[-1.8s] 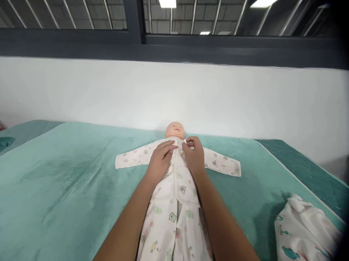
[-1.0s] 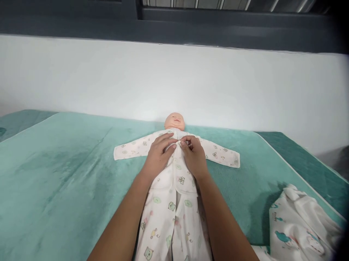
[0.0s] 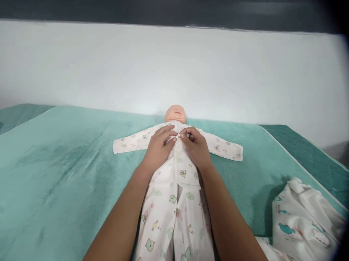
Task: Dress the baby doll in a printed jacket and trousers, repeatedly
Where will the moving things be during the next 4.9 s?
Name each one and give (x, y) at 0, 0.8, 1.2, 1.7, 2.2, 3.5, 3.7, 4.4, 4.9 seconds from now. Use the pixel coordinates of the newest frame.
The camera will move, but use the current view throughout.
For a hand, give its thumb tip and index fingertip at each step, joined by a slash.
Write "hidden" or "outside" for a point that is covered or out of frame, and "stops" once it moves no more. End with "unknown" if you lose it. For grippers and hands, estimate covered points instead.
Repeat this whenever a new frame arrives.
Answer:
baby doll with white cloth body: (176, 122) (176, 122) (176, 122) (176, 122) (176, 122) (172, 128) (171, 129) (184, 133) (175, 133)
white baby jacket with green owl print: (177, 158) (177, 158) (176, 158) (178, 161) (204, 155) (203, 143) (202, 143) (150, 155) (144, 156)
left hand: (175, 138)/(180, 136) (170, 134)/(173, 136) (170, 141)/(175, 142) (174, 151)/(173, 154) (133, 142)/(136, 141) (141, 134)/(144, 129) (140, 134)/(143, 130) (132, 140)/(131, 129) (133, 143)/(137, 134)
right hand: (183, 135)/(182, 137) (180, 139)/(178, 142) (180, 137)/(179, 143) (184, 145)/(185, 149) (208, 141)/(213, 149) (150, 139)/(154, 134) (152, 141)/(154, 135) (169, 130)/(166, 127) (162, 125)/(155, 122)

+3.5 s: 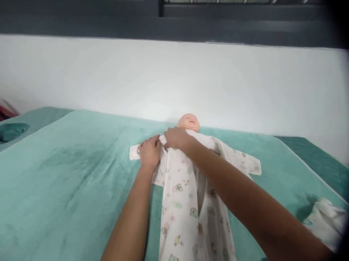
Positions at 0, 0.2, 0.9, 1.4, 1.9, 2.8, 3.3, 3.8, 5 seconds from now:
baby doll with white cloth body: (189, 136) (188, 137) (201, 142) (192, 141) (186, 135) (184, 135) (179, 134) (171, 132) (181, 139)
white baby jacket with green owl print: (224, 154) (223, 154) (168, 162) (162, 163) (221, 170) (225, 173) (223, 164) (221, 162) (230, 176)
left hand: (158, 140)/(160, 135) (157, 141)/(159, 136) (149, 147)/(148, 135) (150, 149)/(153, 140) (144, 150)/(147, 140) (215, 149)/(214, 146) (212, 141)/(213, 137) (208, 137)/(207, 131) (174, 149)/(171, 141)
right hand: (167, 146)/(170, 141) (169, 148)/(170, 142) (187, 138)/(183, 135) (182, 134)/(174, 130) (221, 146)/(213, 139) (225, 144)/(223, 147) (230, 140)/(226, 141) (235, 139)/(235, 138) (195, 144)/(195, 141)

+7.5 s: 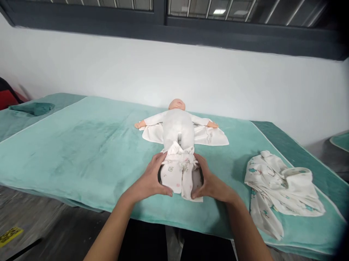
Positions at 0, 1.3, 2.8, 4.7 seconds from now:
baby doll with white cloth body: (178, 124) (178, 124) (178, 124) (123, 115)
white baby trousers with green owl print: (179, 172) (176, 220) (153, 153) (147, 153)
left hand: (174, 190)/(168, 151) (141, 254)/(169, 212) (156, 174)/(151, 149) (112, 113)/(117, 118)
right hand: (190, 194)/(194, 153) (216, 259)/(201, 220) (178, 112)/(166, 128) unknown

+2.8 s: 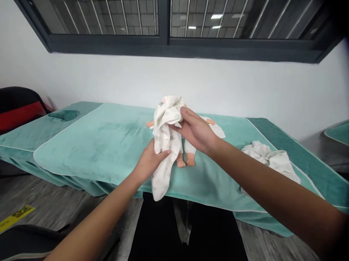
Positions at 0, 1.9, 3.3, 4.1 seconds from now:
baby doll with white cloth body: (183, 130) (134, 112) (141, 109) (141, 109)
white baby jacket with green owl print: (216, 130) (216, 130) (187, 132) (174, 149)
white baby trousers with green owl print: (166, 138) (158, 145) (175, 131) (175, 138)
left hand: (170, 148)/(165, 136) (129, 115)/(132, 119) (169, 125)/(163, 121) (183, 132)/(174, 127)

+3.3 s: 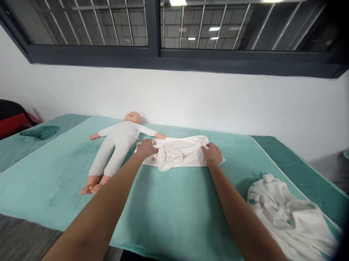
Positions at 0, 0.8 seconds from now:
white baby jacket with green owl print: (184, 151) (167, 178)
white baby trousers with green owl print: (168, 156) (164, 176)
left hand: (161, 150)/(155, 143) (172, 174)/(162, 161)
right hand: (203, 147)/(206, 145) (174, 185)/(164, 176)

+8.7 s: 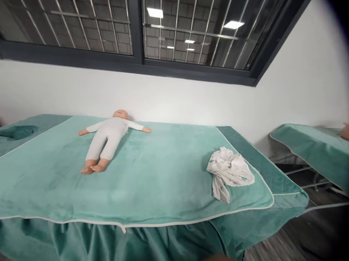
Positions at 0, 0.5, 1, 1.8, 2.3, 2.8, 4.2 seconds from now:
white baby jacket with teal print: (228, 170) (227, 171) (212, 167) (185, 160) (168, 165) (166, 169) (144, 184)
white baby trousers with teal print: hidden hidden hidden (206, 142) (233, 148) (226, 161) (226, 161)

